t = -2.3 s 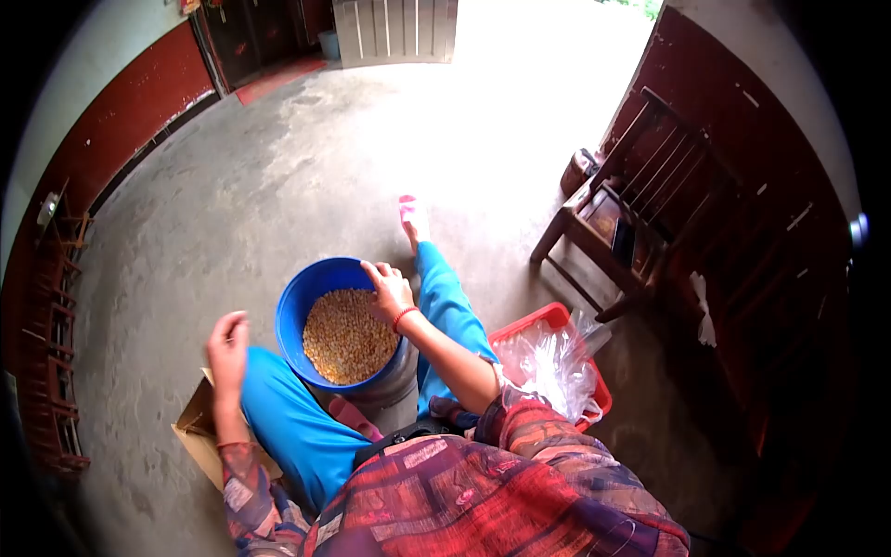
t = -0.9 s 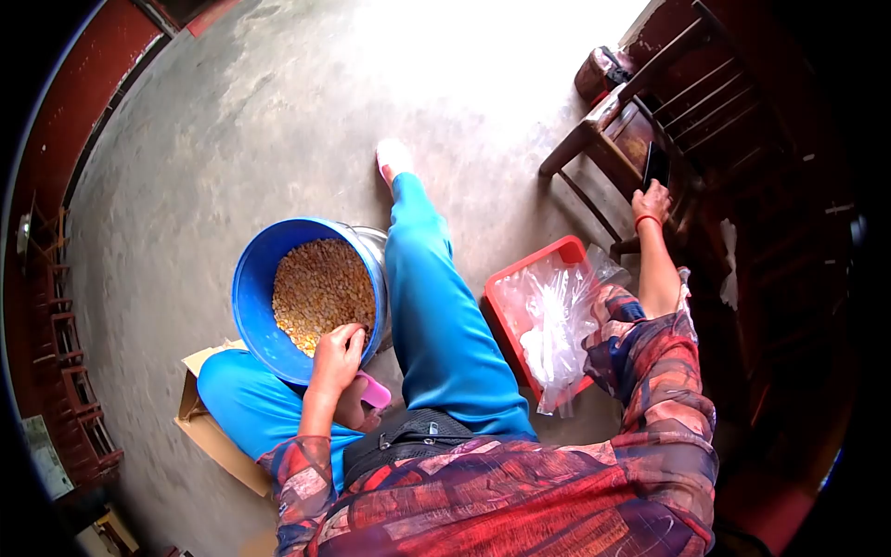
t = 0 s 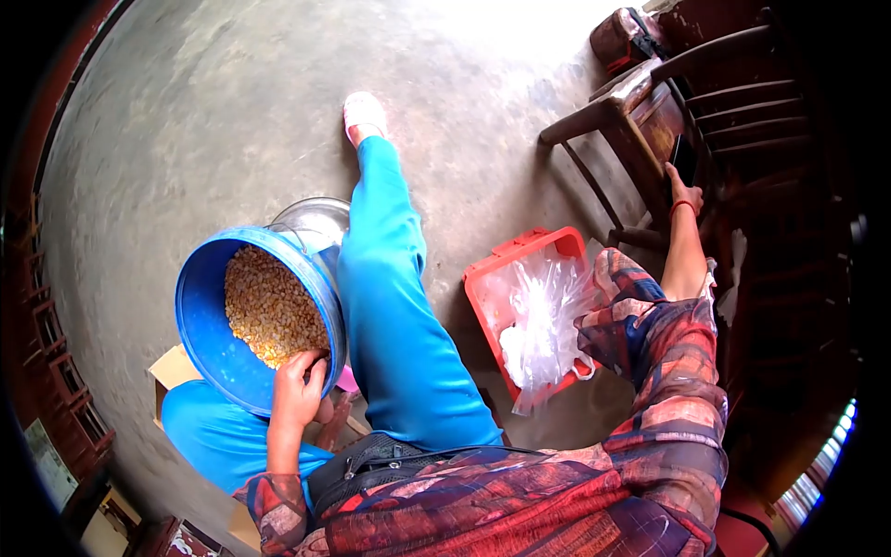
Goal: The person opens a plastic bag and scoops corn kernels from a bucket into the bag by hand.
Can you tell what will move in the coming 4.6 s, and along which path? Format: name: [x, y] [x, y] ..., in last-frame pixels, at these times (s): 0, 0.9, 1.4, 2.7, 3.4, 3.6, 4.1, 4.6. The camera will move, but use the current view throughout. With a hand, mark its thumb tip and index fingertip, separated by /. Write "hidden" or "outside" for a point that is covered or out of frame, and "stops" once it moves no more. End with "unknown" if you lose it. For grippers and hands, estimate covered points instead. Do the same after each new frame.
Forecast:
blue bucket of corn kernels: [262, 320] [264, 319] [263, 323] [242, 353] [275, 305] stops
left hand: [321, 363]/[323, 356] [324, 362]/[326, 356] [322, 361]/[324, 354] [190, 407]/[182, 392] [245, 325]/[245, 305] [243, 322]/[244, 303] stops
right hand: [667, 166]/[698, 194] [668, 166]/[699, 185] [664, 170]/[699, 186] [252, 249]/[228, 223] [268, 241]/[245, 210] stops

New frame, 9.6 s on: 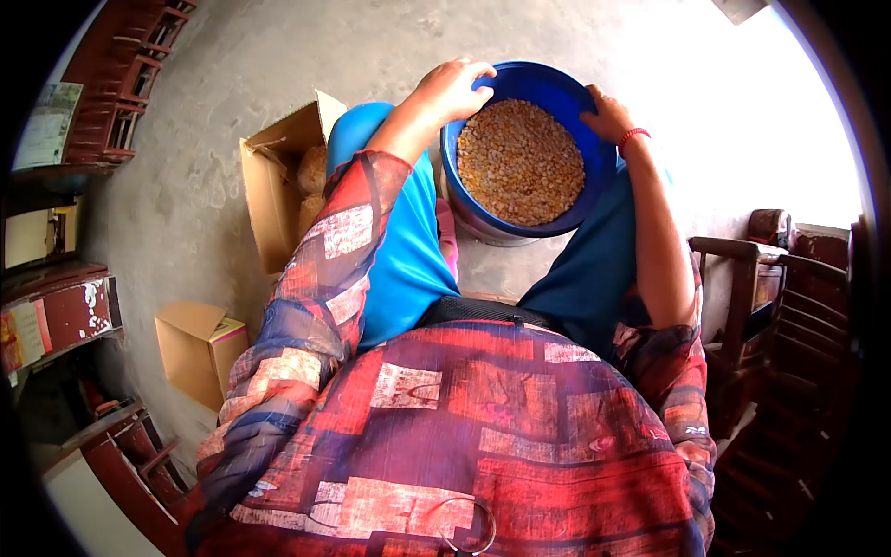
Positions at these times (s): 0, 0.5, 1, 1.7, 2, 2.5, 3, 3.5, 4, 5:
left hand: [490, 91]/[491, 73] [474, 124]/[476, 96] [493, 110]/[484, 84] [485, 111]/[478, 79] [482, 112]/[475, 85] [474, 113]/[473, 85] [445, 117]/[465, 78] [459, 107]/[473, 78] [444, 88]/[449, 65] [330, 249]/[328, 239]
right hand: [582, 114]/[584, 89] [582, 112]/[586, 87] [589, 113]/[590, 85] [588, 113]/[592, 86] [592, 114]/[597, 85] [598, 125]/[602, 100] [590, 125]/[595, 102] [591, 126]/[596, 105] [596, 124]/[605, 98] [599, 122]/[610, 97]

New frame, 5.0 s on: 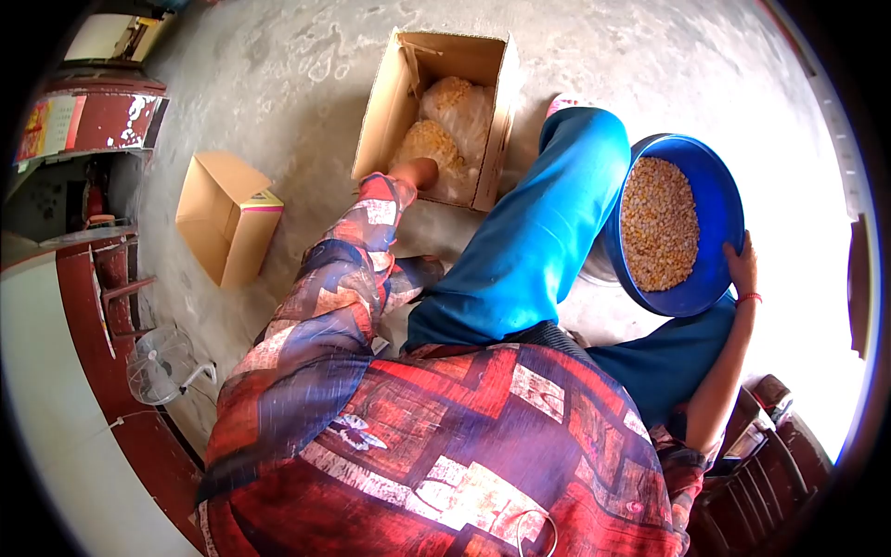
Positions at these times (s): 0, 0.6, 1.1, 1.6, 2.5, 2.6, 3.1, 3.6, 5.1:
left hand: [429, 188]/[430, 176] [436, 189]/[434, 188] [437, 193]/[432, 191] [546, 48]/[553, 38] [663, 152]/[676, 144] [661, 152]/[674, 145] [660, 154]/[672, 148] [660, 153]/[671, 147] [678, 154]/[692, 144]
right hand: [726, 242]/[743, 228] [726, 244]/[744, 229] [726, 242]/[744, 228] [723, 240]/[743, 224] [723, 240]/[734, 229] [723, 240]/[734, 230] [723, 241]/[735, 226] [694, 388]/[702, 385] [725, 406]/[729, 398]

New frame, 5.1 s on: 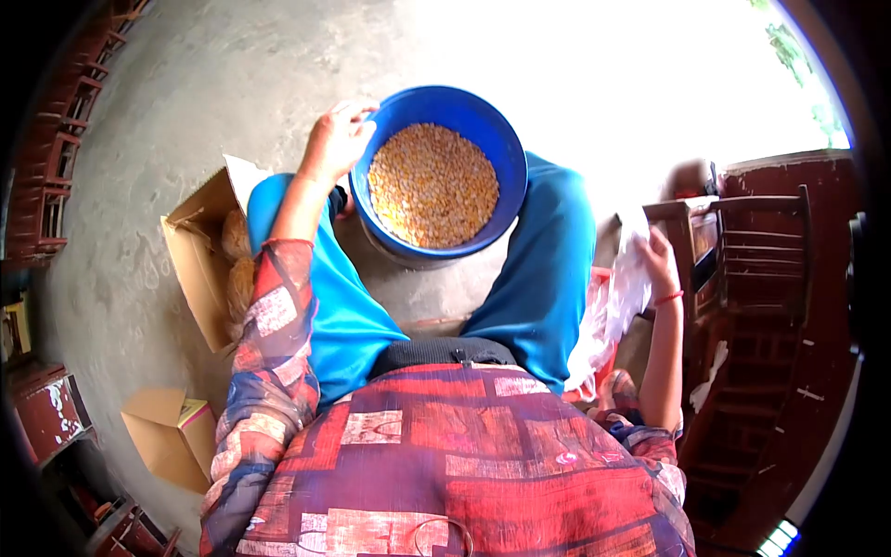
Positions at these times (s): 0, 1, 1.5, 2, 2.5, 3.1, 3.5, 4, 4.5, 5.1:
clear plastic bag: [626, 278] [452, 147] [463, 126] [445, 129] [420, 109] [422, 103] [424, 95] [421, 99] [411, 101] [402, 115]
left hand: [372, 126]/[377, 106] [362, 99]/[377, 96] [384, 99]/[395, 94] [382, 95]/[387, 94] [322, 84]/[329, 81] [308, 90]/[308, 86] [313, 92]/[311, 85] [302, 84]/[309, 92] [313, 86]/[318, 75] [311, 92]/[316, 84]
right hand: [633, 240]/[632, 230] [484, 136]/[457, 113] [477, 101]/[473, 94] [466, 123]/[455, 115] [517, 101]/[509, 90] [517, 100]/[506, 99] [531, 85]/[524, 89] [522, 93]/[510, 91] [535, 86]/[546, 70] [492, 110]/[495, 106]

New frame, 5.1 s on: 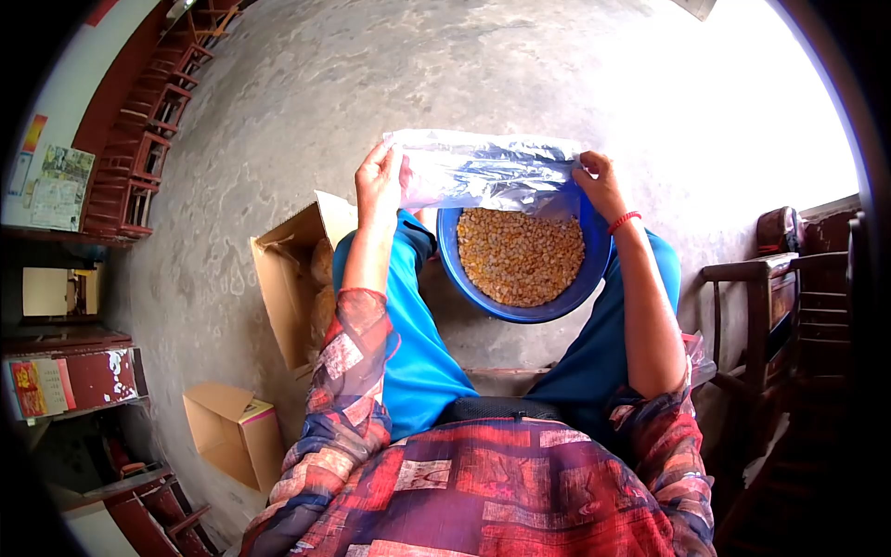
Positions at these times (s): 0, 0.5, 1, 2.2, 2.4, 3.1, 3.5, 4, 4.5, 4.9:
clear plastic bag: [487, 171] [495, 174] [506, 167] [529, 181] [527, 179] [512, 146] [497, 177] [488, 173] [513, 159] [509, 191]
left hand: [395, 145]/[400, 136] [389, 144]/[393, 133] [403, 146]/[395, 132] [476, 154]/[477, 156] [488, 161]/[490, 158] [440, 142]/[442, 142] [481, 170]/[475, 167] [410, 142]/[420, 139] [464, 167]/[441, 123] [505, 195]/[503, 158]
right hand: [577, 168]/[580, 162] [585, 160]/[573, 163] [592, 148]/[595, 161] [526, 174]/[522, 167] [522, 185]/[520, 182] [566, 146]/[560, 153] [536, 167]/[533, 168] [561, 195]/[546, 175] [599, 137]/[585, 130] [530, 189]/[530, 171]

